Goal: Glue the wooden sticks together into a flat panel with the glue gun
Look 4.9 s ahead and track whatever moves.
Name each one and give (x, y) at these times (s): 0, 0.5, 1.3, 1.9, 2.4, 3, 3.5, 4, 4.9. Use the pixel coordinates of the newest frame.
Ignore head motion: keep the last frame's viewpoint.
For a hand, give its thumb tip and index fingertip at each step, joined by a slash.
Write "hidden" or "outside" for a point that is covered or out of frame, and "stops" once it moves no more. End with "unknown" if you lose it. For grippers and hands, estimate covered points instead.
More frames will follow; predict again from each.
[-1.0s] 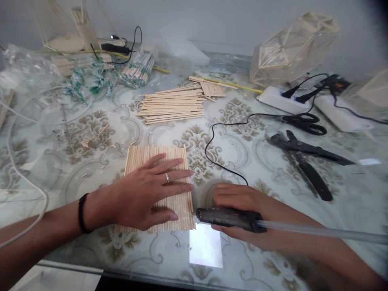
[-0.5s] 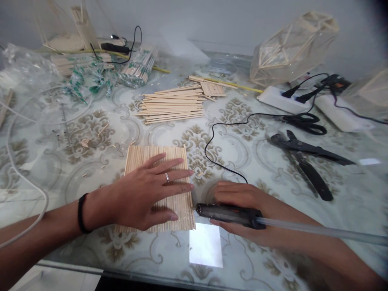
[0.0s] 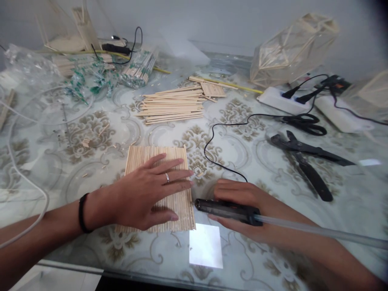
black hot glue gun: (228, 211) (226, 207) (235, 192) (250, 189) (234, 188) (223, 196) (226, 203) stops
left hand: (175, 216)/(192, 186) (175, 215)/(193, 185) (189, 196)/(190, 194) (209, 190)/(206, 198) (142, 128)/(149, 124) (183, 190)/(191, 174) (184, 195)/(191, 178) stops
right hand: (210, 211)/(222, 221) (208, 209)/(216, 216) (218, 210)/(207, 187) (231, 208)/(207, 190) (218, 203)/(218, 193) (207, 204)/(224, 202) (209, 210)/(221, 212) (209, 209)/(227, 212) (208, 207)/(210, 207)

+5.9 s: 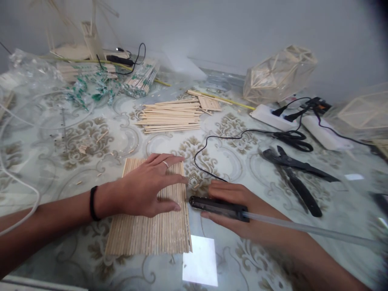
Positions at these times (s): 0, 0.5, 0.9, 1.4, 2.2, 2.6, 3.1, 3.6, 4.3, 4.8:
black hot glue gun: (219, 208) (217, 204) (215, 198) (214, 195) (216, 184) (213, 182) (212, 181) (210, 176) (221, 162) (220, 160)
left hand: (178, 206)/(186, 183) (178, 206)/(185, 178) (178, 207)/(185, 175) (179, 208)/(183, 175) (179, 208)/(184, 173) (179, 208)/(184, 172) (180, 209)/(181, 175) (180, 207)/(174, 181) (179, 205)/(172, 180) (179, 208)/(178, 176)
right hand: (200, 212)/(207, 214) (200, 204)/(210, 212) (197, 198)/(201, 203) (197, 194)/(206, 201) (198, 188)/(208, 191) (199, 189)/(213, 191) (197, 186)/(210, 190) (195, 180)/(201, 184) (201, 168)/(193, 173) (199, 165)/(190, 170)

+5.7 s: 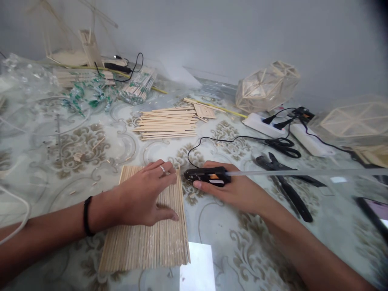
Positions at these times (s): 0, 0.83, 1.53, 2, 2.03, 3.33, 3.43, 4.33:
black hot glue gun: (208, 176) (206, 176) (206, 176) (222, 214) (224, 219) (222, 223) (227, 222) (233, 181)
left hand: (178, 218)/(175, 188) (177, 217)/(176, 190) (178, 217)/(176, 189) (176, 217)/(176, 189) (176, 217)/(176, 189) (177, 215)/(184, 169) (176, 215)/(183, 167) (177, 216)/(184, 171)
right hand: (192, 181)/(202, 183) (190, 180)/(191, 180) (190, 180)/(191, 181) (206, 230)/(220, 226) (208, 238)/(222, 232) (208, 252)/(196, 233) (208, 237)/(207, 226) (192, 249)/(181, 212)

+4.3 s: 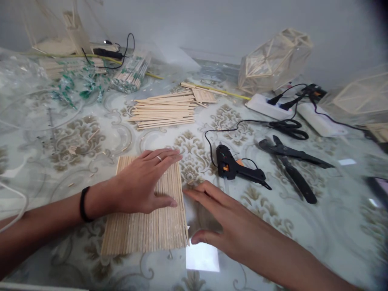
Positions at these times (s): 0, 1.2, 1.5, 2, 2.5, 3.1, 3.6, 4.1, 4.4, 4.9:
left hand: (175, 203)/(181, 159) (177, 198)/(182, 164) (176, 197)/(181, 165) (176, 197)/(179, 168) (176, 190)/(182, 159) (174, 190)/(180, 159) stops
right hand: (191, 234)/(180, 199) (187, 232)/(175, 194) (186, 234)/(178, 197) (184, 235)/(176, 199) (183, 239)/(178, 201) (183, 244)/(176, 196) (183, 241)/(177, 201) (181, 241)/(177, 200) (181, 242)/(177, 202) (181, 245)/(175, 198)

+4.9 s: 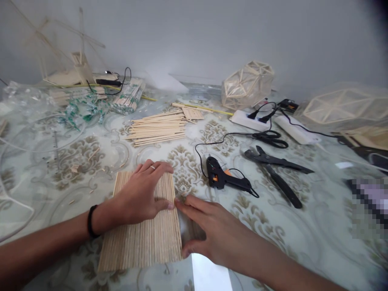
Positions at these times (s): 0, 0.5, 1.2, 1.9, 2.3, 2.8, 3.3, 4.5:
flat panel of wooden sticks: (142, 217) (143, 218) (143, 221) (144, 236) (147, 244) (142, 246) (138, 232) (154, 196)
left hand: (168, 202)/(172, 175) (169, 205)/(167, 180) (171, 209)/(161, 174) (174, 209)/(175, 193) (174, 206)/(176, 192) (171, 216)/(178, 187) (158, 185)/(159, 172) (131, 147)/(135, 153)
right hand: (178, 258)/(171, 210) (181, 244)/(171, 205) (183, 218)/(171, 203) (190, 226)/(177, 180) (189, 192)/(180, 200) (181, 194)/(190, 207) (226, 165)/(226, 182) (200, 179)/(193, 177)

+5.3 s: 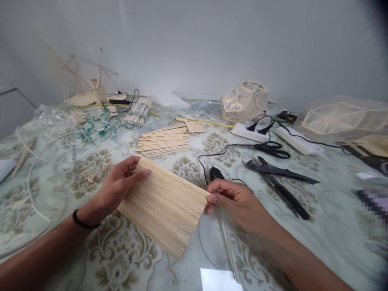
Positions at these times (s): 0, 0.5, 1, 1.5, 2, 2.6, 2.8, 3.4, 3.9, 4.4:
flat panel of wooden sticks: (164, 205) (162, 201) (164, 204) (166, 204) (166, 207) (166, 207) (166, 205) (168, 209) stops
left hand: (152, 173)/(149, 169) (151, 169)/(148, 166) (152, 170)/(150, 168) (150, 167)/(146, 158) (147, 164)/(146, 174) (148, 165)/(145, 177) (147, 165)/(145, 177) (148, 166)/(145, 179) (146, 166)/(143, 176) (146, 166)/(143, 177)
right hand: (204, 194)/(207, 201) (215, 181)/(215, 191) (214, 180)/(212, 190) (209, 189)/(213, 207) (210, 192)/(212, 205) (209, 187)/(211, 203) (210, 186)/(216, 206) (212, 193)/(220, 209) (215, 193)/(219, 213) (219, 192)/(215, 210)

